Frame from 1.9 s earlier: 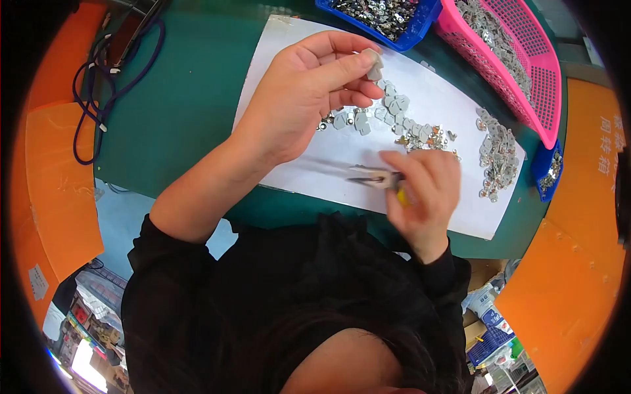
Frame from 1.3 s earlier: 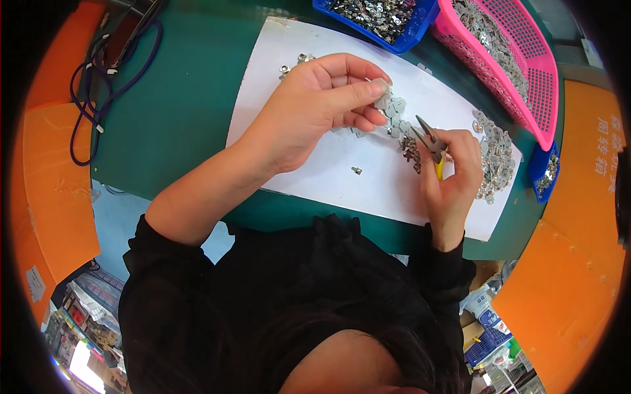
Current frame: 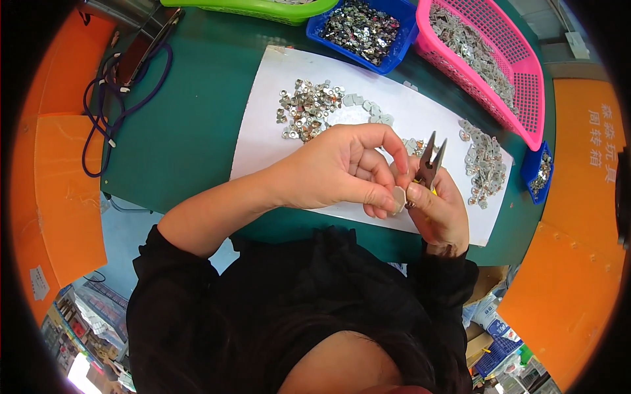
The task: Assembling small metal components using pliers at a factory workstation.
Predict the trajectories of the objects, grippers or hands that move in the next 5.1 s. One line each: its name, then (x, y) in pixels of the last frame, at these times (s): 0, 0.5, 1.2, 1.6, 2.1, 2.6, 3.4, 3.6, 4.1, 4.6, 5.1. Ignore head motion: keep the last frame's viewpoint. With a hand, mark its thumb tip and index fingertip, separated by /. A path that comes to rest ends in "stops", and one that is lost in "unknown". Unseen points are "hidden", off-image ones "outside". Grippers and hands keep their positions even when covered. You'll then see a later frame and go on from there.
yellow-handled needle-nose pliers: (426, 174) (415, 177) (439, 174) (441, 175) (426, 184) (422, 192) (407, 187) (405, 187) (396, 189) (405, 212) (401, 213)
gray heart-shaped plate: (398, 199) (391, 201) (399, 184) (395, 173) (384, 166) (384, 175) (376, 170) (377, 170) (376, 168) (378, 183) (374, 187)
small shiny metal clip: (408, 204) (401, 207) (407, 183) (401, 173) (389, 164) (388, 172) (384, 169) (384, 170) (380, 170) hidden hidden
left hand: (390, 206)/(399, 168) (384, 206)/(375, 176) (387, 189)/(401, 159) (381, 172)/(394, 158) (376, 172)/(388, 155) (369, 168)/(381, 159) (372, 167)/(379, 159) (373, 167)/(379, 163) (375, 165)/(374, 169) (371, 176)/(371, 177) (370, 177)/(367, 179)
right hand: (405, 182)/(399, 185) (394, 193)/(390, 195) (408, 178)/(405, 173) (406, 170)/(408, 170) (389, 180)/(397, 171) (384, 183)/(401, 174) (391, 193)/(407, 169) (391, 192)/(403, 171) (388, 195)/(395, 182) (421, 206)/(391, 247) (410, 199)/(392, 244)

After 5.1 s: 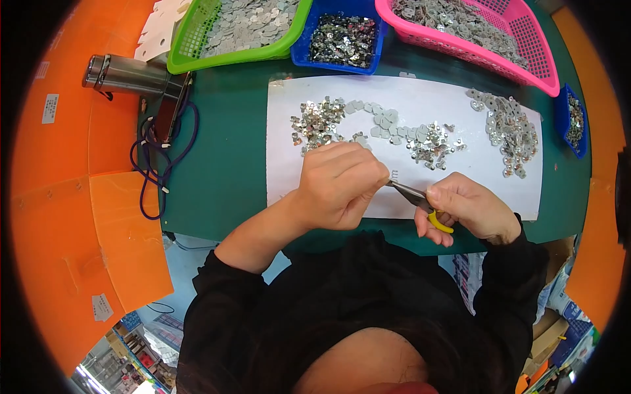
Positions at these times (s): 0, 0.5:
right hand: (426, 185)/(423, 234) (421, 201)/(424, 222)

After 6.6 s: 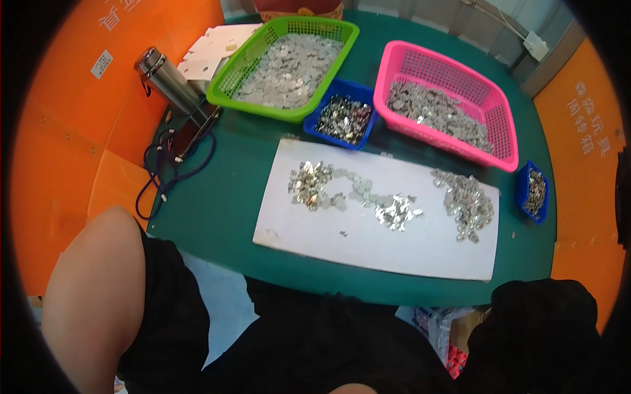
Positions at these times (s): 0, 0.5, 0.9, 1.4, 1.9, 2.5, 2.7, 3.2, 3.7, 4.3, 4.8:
yellow-handled needle-nose pliers: hidden hidden (507, 260) (386, 207) (400, 216) (399, 224) (403, 222) (399, 220) (401, 222) (403, 222) (406, 220)
gray heart-shaped plate: hidden hidden hidden (356, 174) (364, 201) (367, 211) (371, 200) (369, 205) (370, 206) (375, 204) (376, 200)

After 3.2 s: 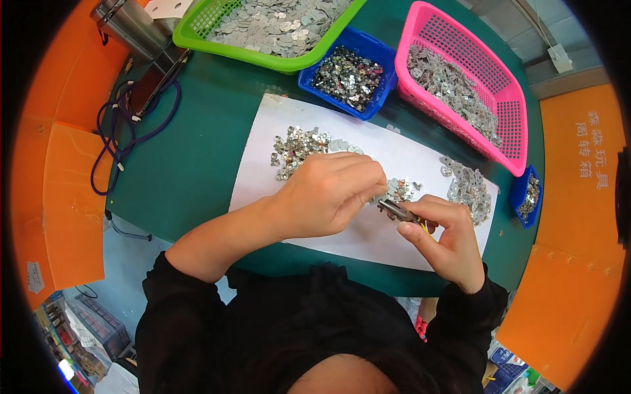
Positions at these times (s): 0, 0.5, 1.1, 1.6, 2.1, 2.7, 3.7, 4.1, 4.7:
yellow-handled needle-nose pliers: (405, 216) (405, 217) (406, 216) (412, 215) (412, 221) (430, 200) (368, 230) (351, 276) (408, 243)
gray heart-shaped plate: (377, 197) (377, 197) (380, 193) (385, 191) (388, 197) (366, 148) (318, 135) (340, 153) (369, 218)
small shiny metal clip: (338, 221) (338, 221) (338, 221) (338, 221) (338, 221) (338, 221) (340, 220) (354, 220) (377, 218)
left hand: (375, 186)/(370, 189) (374, 189)/(371, 192) (368, 186)/(372, 185) (376, 192)/(369, 194) (377, 193)/(375, 196) (364, 150)/(361, 141) (306, 139)/(309, 125) (319, 149)/(322, 142) (358, 205)/(358, 208)
right hand: (398, 229)/(400, 211) (397, 229)/(400, 213) (403, 222)/(406, 209) (407, 227)/(412, 212) (403, 231)/(412, 219) (418, 208)/(420, 193) (369, 233)/(368, 215) (359, 267)/(350, 253) (379, 218)/(387, 218)

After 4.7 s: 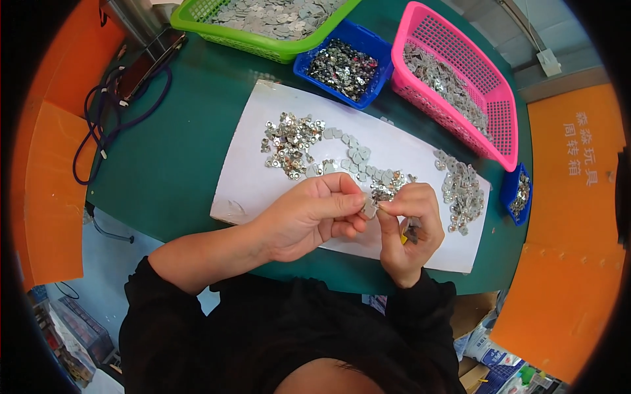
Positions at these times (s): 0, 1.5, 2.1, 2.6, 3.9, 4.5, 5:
yellow-handled needle-nose pliers: (409, 232) (403, 239) (409, 225) (401, 227) (392, 228) (386, 224) (387, 226)
gray heart-shaped plate: (368, 206) (371, 214) (368, 222) (362, 194) (359, 206) (357, 199) (354, 203)
small shiny metal clip: (378, 205) (378, 210) (377, 221) (372, 199) (367, 211) (364, 203) (361, 207)
left hand: (356, 192)/(356, 197) (362, 213)/(373, 200) (362, 223)/(373, 208) (353, 196)/(363, 195) (353, 204)/(354, 207) (348, 198)/(350, 201) (348, 201)/(350, 203)
right hand: (376, 208)/(386, 206) (378, 216)/(387, 205) (418, 224)/(418, 198) (390, 241)/(384, 225) (385, 239)/(381, 223) (376, 232)/(369, 214) (372, 233)/(371, 217)

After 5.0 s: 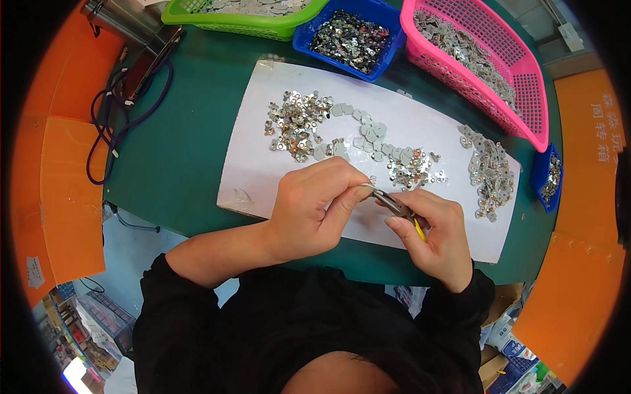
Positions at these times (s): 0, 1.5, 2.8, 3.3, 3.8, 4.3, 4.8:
yellow-handled needle-nose pliers: (405, 213) (490, 206) (486, 203) stops
right hand: (389, 220)/(388, 202) (484, 202)/(489, 200) (478, 199)/(487, 196) (478, 196)/(487, 192) (474, 205)/(483, 200) (479, 200)/(486, 195) (474, 201)/(484, 195)

